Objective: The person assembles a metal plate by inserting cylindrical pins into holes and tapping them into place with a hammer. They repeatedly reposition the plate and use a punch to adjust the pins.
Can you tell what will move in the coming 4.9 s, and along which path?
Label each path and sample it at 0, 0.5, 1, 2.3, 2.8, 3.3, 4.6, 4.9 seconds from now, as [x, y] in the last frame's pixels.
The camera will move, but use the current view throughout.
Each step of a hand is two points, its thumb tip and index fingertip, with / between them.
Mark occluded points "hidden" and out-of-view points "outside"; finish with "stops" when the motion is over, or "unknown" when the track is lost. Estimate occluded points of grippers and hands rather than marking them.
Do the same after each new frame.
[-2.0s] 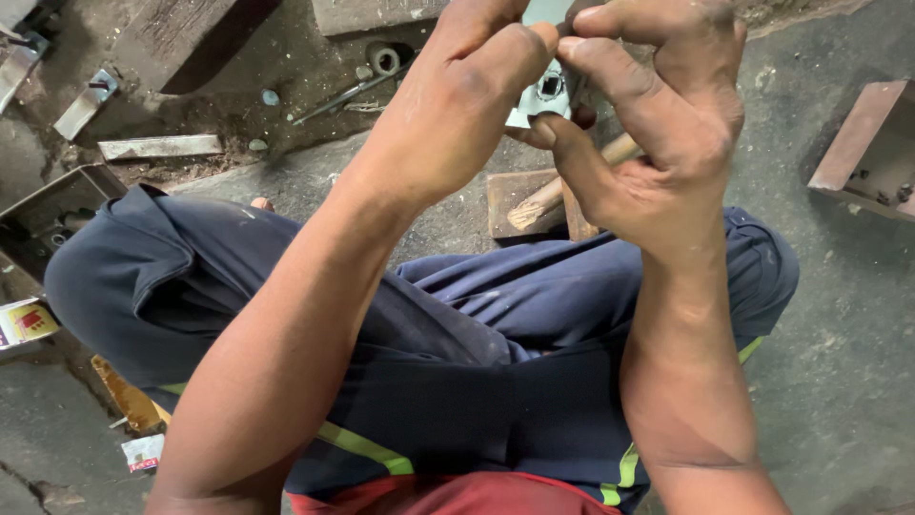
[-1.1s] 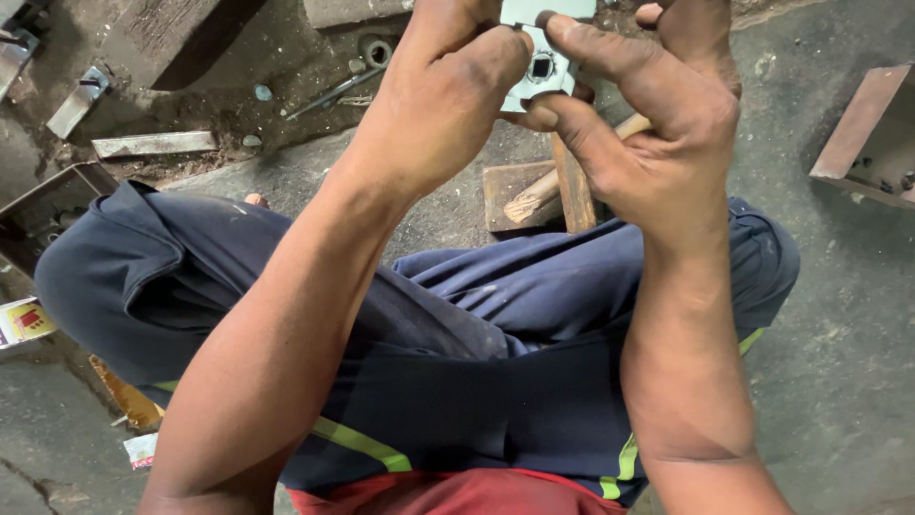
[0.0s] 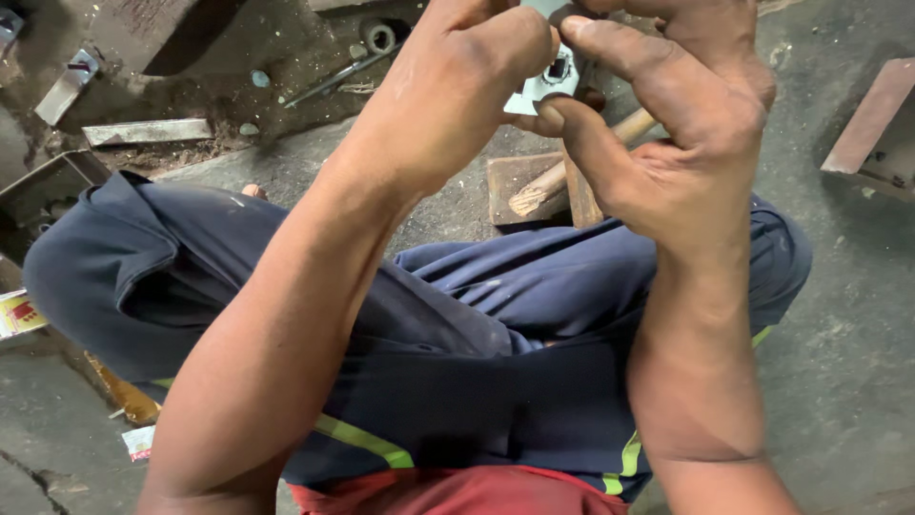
tapered metal plate with pin: [543, 46] [540, 47] [541, 41] [535, 38] [538, 33] outside outside outside
small square metal washer: [558, 70] [558, 72] [552, 67] [547, 59] [546, 53] [484, 124] [457, 166] [457, 166]
narrow rectangular iron block: [164, 17] [164, 17] [164, 17] [164, 17] [164, 17] [164, 17] [164, 17] [194, 10]
left hand: [529, 46]/[561, 54] [530, 44]/[549, 54] [525, 42]/[562, 39] [518, 38]/[548, 40] [525, 22]/[557, 20] outside outside outside
right hand: [557, 114]/[581, 45] [550, 111]/[576, 47] [553, 107]/[572, 41] [534, 98]/[565, 27] [545, 88]/[573, 16] [479, 149]/[479, 118] outside outside

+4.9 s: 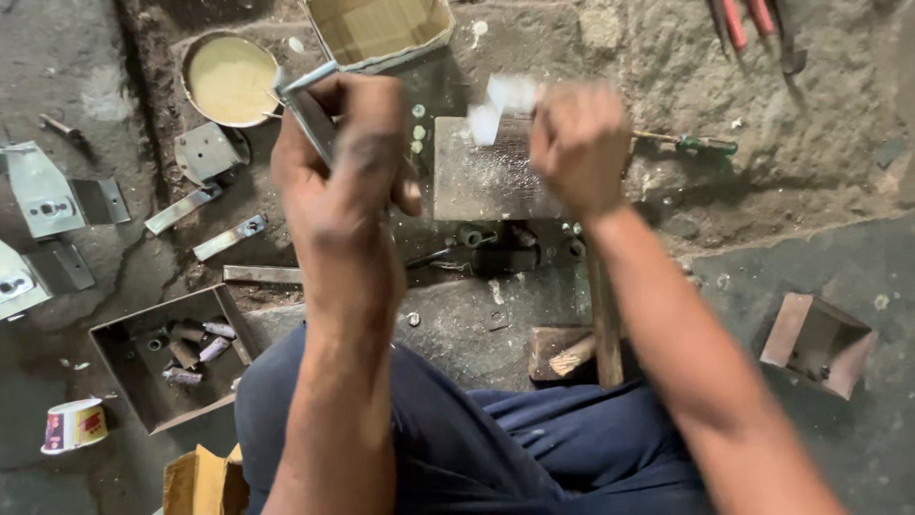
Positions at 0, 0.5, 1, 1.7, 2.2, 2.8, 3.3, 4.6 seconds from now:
tapered metal plate with pin: [315, 122] [399, 147] [395, 172] [410, 153] [406, 149] [486, 126] [508, 147] [498, 146]
bent metal bracket with round hole: [503, 107] [494, 154] [494, 154] [494, 154] [494, 154] [590, 104] [517, 165] [502, 166]
narrow rectangular iron block: [348, 195] [382, 188] [375, 173] [392, 166] [385, 176] [477, 157] [521, 153] [513, 159]
small ball-peen hammer: [576, 355] [576, 355] [576, 355] [576, 355] [576, 355] [576, 355] [576, 355] [681, 289]
left hand: [363, 114]/[386, 99] [396, 186]/[371, 134] [402, 204]/[369, 181] [434, 184]/[384, 168] [435, 186]/[379, 168] [510, 142]/[464, 132] [544, 169]/[489, 156] [525, 168]/[489, 168]
right hand: [551, 104]/[547, 114] [546, 199]/[577, 122] [539, 196]/[568, 112] [528, 190]/[559, 104] [576, 166]/[598, 95] [624, 149]/[666, 92] [682, 179]/[715, 133] [624, 197]/[610, 181]

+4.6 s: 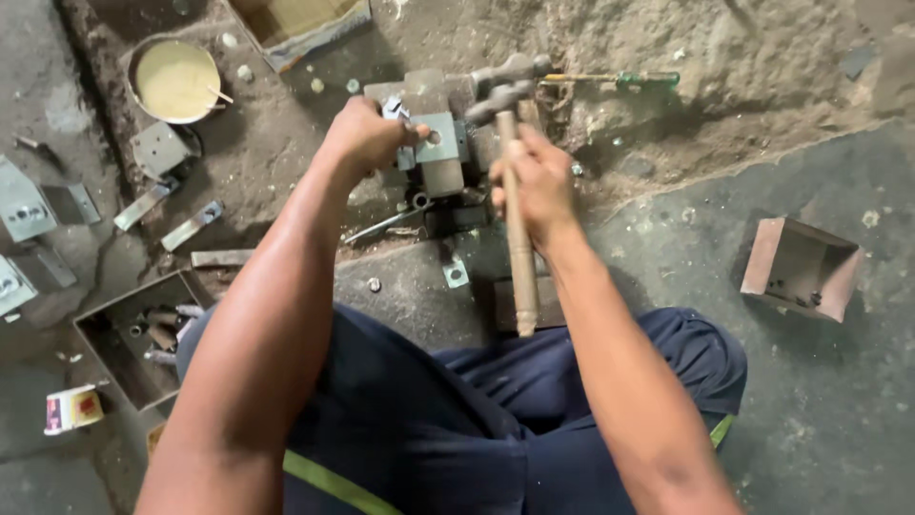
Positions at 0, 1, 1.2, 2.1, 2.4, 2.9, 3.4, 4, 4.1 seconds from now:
tapered metal plate with pin: [396, 113] [380, 98] [377, 95] [402, 125] [398, 129] [389, 118] [429, 114] [314, 93] [299, 87]
bent metal bracket with round hole: [433, 139] [413, 118] [395, 153] [432, 151] [432, 149] [431, 141] [463, 149] [428, 137] [430, 138]
narrow rectangular iron block: [435, 129] [400, 116] [404, 121] [435, 135] [433, 135] [428, 133] [399, 120] [316, 105] [302, 105]
small ball-peen hammer: [516, 207] [561, 241] [558, 244] [519, 250] [490, 233] [484, 272] [508, 305] stops
left hand: [424, 130]/[396, 137] [417, 158]/[393, 101] [412, 98]/[351, 126] [436, 141]/[390, 155] [439, 134]/[380, 140] [429, 130]/[395, 141] [467, 135]/[428, 123] [333, 126]/[315, 117] [317, 120]/[297, 111]
right hand: [515, 142]/[503, 129] [583, 179]/[570, 180] [576, 178]/[568, 182] [509, 202]/[516, 165] [484, 184]/[506, 129] [473, 221]/[490, 179] [457, 191]/[495, 117] [453, 160]/[444, 94] [448, 162]/[442, 91]

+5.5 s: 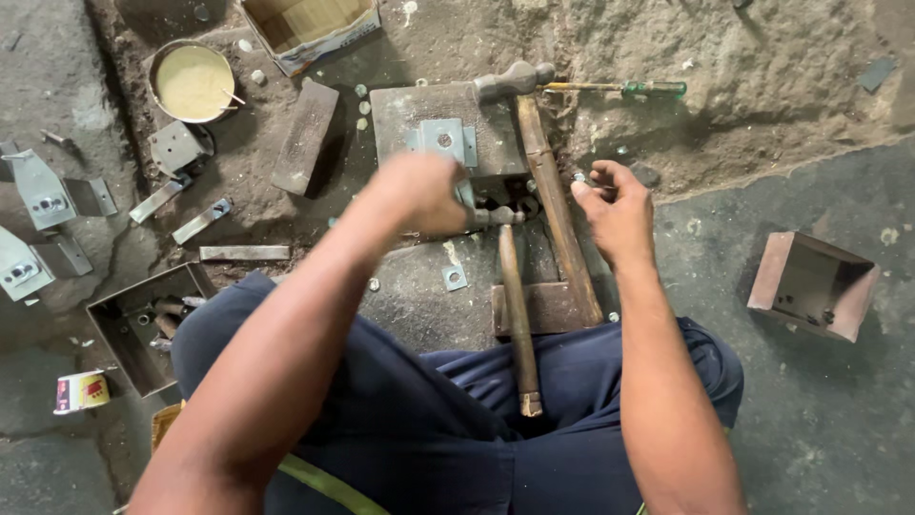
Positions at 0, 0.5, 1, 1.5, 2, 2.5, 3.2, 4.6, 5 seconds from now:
tapered metal plate with pin: [463, 193] [459, 260] [459, 260] [459, 260] [459, 260] [459, 260] [459, 260] [548, 201] [559, 185]
bent metal bracket with round hole: [443, 142] [467, 140] [496, 118] [496, 124] [489, 125] [476, 132] [475, 149] [493, 142] [539, 176]
large ball-peen hammer: [553, 196] [557, 194] [630, 207] [593, 223] [585, 230] [608, 258] [601, 261] [593, 260] [593, 260]
left hand: [441, 212]/[448, 190] [456, 161]/[438, 133] [487, 148]/[473, 96] [486, 151]/[474, 100] [478, 148]/[472, 98] [452, 149]/[435, 107] [454, 167]/[455, 132] [473, 170]/[482, 128] [519, 215]/[542, 164]
right hand: [577, 186]/[593, 166] [537, 201]/[565, 171] [606, 206]/[613, 194] [559, 251]/[596, 185] [557, 267]/[583, 206] [579, 254]/[615, 200] [573, 253]/[604, 202] [586, 207]/[576, 198] [596, 189]/[586, 182]

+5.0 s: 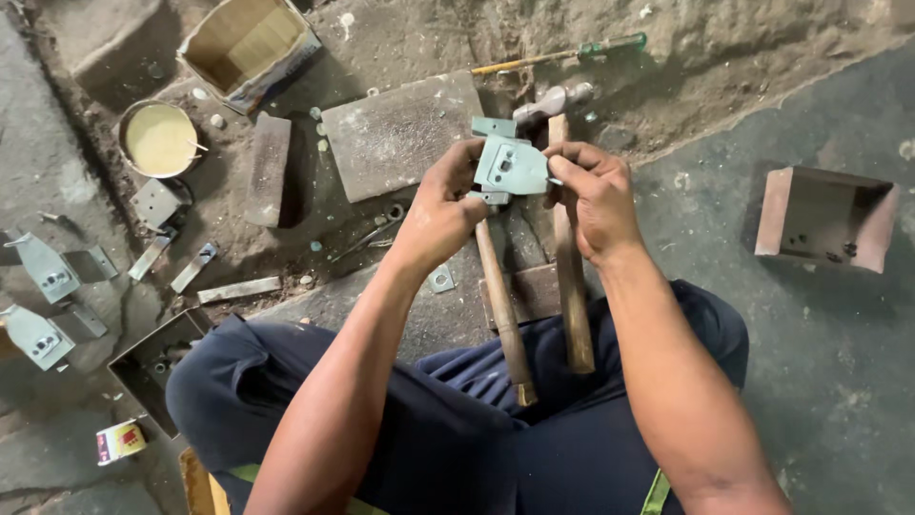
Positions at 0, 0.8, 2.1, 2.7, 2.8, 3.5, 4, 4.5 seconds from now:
tapered metal plate with pin: [513, 166] [508, 180] [497, 158] [496, 159] [497, 158] [520, 161] [532, 134] [542, 125]
bent metal bracket with round hole: [492, 160] [485, 172] [474, 157] [474, 158] [475, 157] [515, 164] [531, 162] [541, 154]
left hand: [482, 203]/[496, 147] [473, 188]/[488, 169] [467, 176]/[467, 144] [467, 173]/[463, 144] [466, 174]/[465, 144] [514, 227]/[534, 181] [361, 123]/[311, 58] [273, 185]/[262, 182]
right hand: [557, 160]/[546, 155] [546, 172]/[537, 170] [537, 173]/[543, 135] [536, 171]/[537, 144] [537, 170]/[538, 144] [569, 163]/[528, 161] [581, 159]/[539, 143] [595, 148]/[551, 138]

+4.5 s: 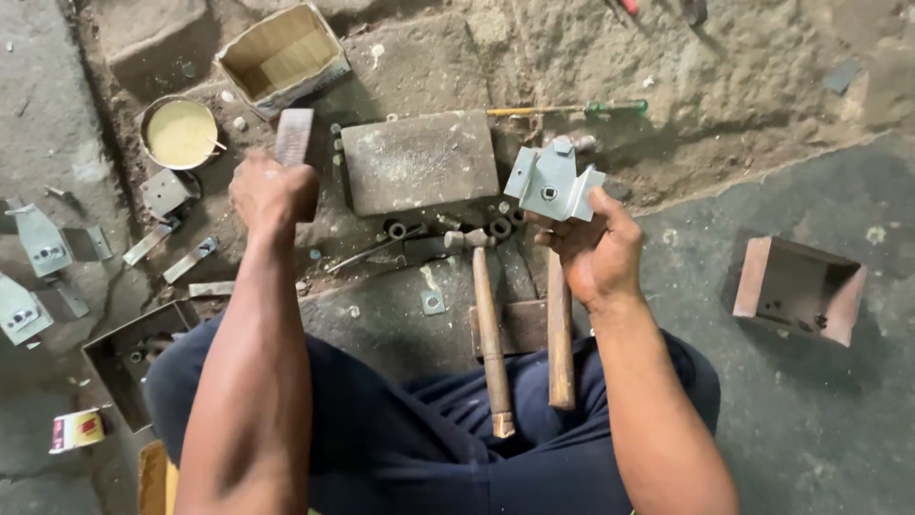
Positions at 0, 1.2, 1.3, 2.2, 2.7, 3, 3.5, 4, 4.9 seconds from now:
tapered metal plate with pin: [558, 163] [441, 132] [437, 142] [446, 135] [443, 135] [445, 134] [448, 134] [449, 137] [442, 136]
bent metal bracket with round hole: [553, 189] [450, 154] [452, 154] [444, 159] stops
narrow rectangular iron block: [295, 157] [444, 186] stops
left hand: [296, 182]/[286, 177] [429, 144]/[412, 154] [431, 145]/[413, 156] [426, 136]/[417, 112] [426, 153]/[408, 153] [428, 151]/[409, 155] [427, 149]/[411, 162] [429, 155]/[408, 162] [420, 153]/[407, 154]
right hand: [603, 190]/[563, 175] [476, 142]/[474, 141] [481, 143]/[482, 150] [473, 159]/[476, 171] [479, 158]/[476, 169] [476, 158]/[475, 170] [490, 147]/[489, 167] [459, 122]/[454, 113] [459, 115]/[456, 105]

